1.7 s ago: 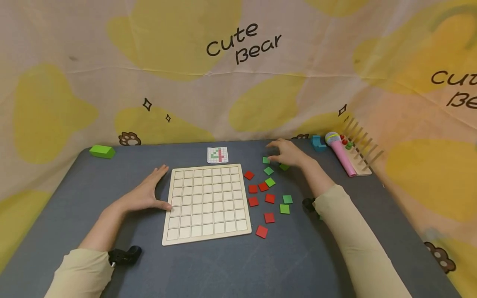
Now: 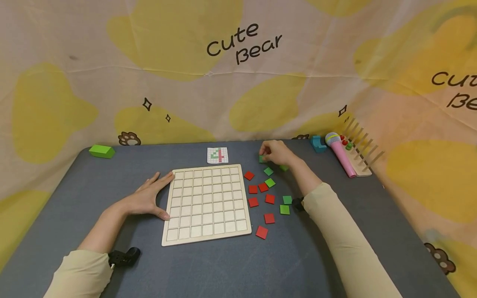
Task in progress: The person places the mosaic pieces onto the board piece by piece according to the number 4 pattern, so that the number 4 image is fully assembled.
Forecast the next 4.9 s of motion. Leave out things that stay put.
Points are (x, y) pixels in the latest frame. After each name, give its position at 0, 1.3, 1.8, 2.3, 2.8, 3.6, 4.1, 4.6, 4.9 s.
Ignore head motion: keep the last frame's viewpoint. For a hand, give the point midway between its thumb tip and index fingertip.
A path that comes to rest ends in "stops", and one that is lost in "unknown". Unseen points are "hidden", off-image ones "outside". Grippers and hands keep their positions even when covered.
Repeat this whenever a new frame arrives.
green square tile: (262, 159) (220, 166) (216, 170) stops
right hand: (259, 157) (217, 163) (213, 167) (213, 170) (213, 171) (234, 156) (256, 158) (265, 164) (268, 167)

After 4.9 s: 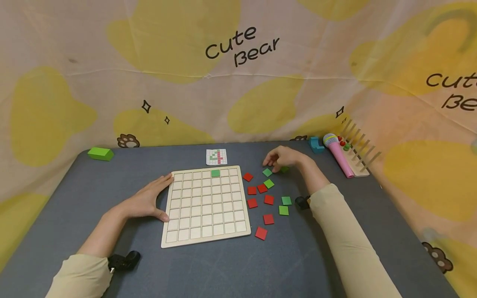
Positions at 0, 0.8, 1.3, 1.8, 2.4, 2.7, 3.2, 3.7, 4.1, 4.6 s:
green square tile: (267, 172) (267, 172) (268, 168) (262, 164) (243, 163) (233, 166) (216, 171) (208, 176) (207, 179) (206, 182)
right hand: (266, 168) (264, 173) (266, 169) (259, 163) (240, 162) (230, 164) (215, 169) (206, 174) (205, 177) (204, 179)

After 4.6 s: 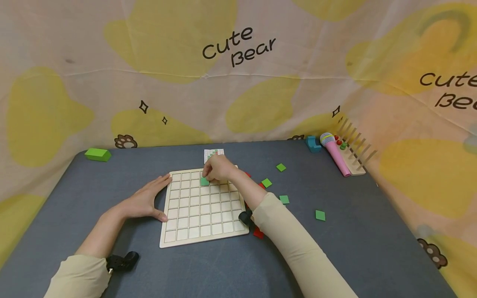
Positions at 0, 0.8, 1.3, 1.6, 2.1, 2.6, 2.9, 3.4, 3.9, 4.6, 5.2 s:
lime green square tile: (281, 167) (281, 167) (281, 167) (281, 167) (281, 167) (281, 167) (281, 167) (281, 167) (281, 167) (272, 163) (246, 165)
right hand: (202, 179) (202, 179) (220, 164) (240, 157) (268, 156) (278, 163) (280, 165) (278, 167) (279, 168) (270, 161) (244, 164)

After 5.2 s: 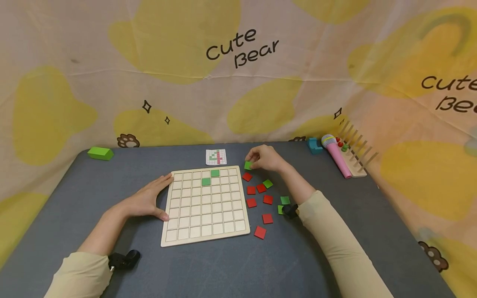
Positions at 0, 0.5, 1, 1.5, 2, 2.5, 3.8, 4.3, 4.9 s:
lime green square tile: (248, 166) (224, 171) (208, 177) (198, 183) (196, 189) stops
right hand: (245, 164) (222, 172) (206, 175) (196, 181) (194, 186) (194, 188) (221, 168) (250, 164) (264, 175)

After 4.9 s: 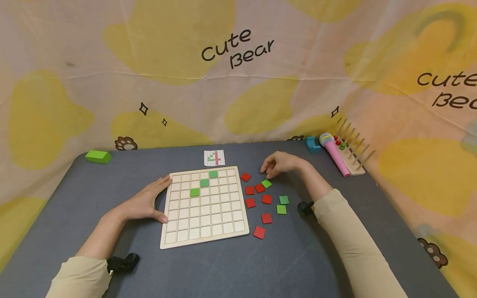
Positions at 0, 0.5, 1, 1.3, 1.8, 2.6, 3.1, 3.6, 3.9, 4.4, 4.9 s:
lime green square tile: (266, 184) (266, 184) (266, 183) (266, 182) (265, 177) (226, 169) (204, 176) (190, 189) (186, 194) (184, 201) (184, 203)
right hand: (262, 175) (263, 182) (264, 184) (264, 183) (262, 177) (222, 169) (202, 174) (187, 187) (183, 192) (182, 197) (182, 199)

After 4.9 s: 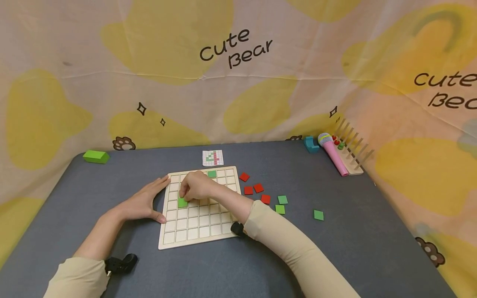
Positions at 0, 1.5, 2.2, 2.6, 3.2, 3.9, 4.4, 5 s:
green square tile: (282, 199) (282, 199) (282, 199) (282, 199) (282, 199) (282, 197) (279, 192) (253, 181)
right hand: (181, 199) (229, 173) (264, 185) (275, 194) (281, 200) (281, 200) (277, 190) (247, 182)

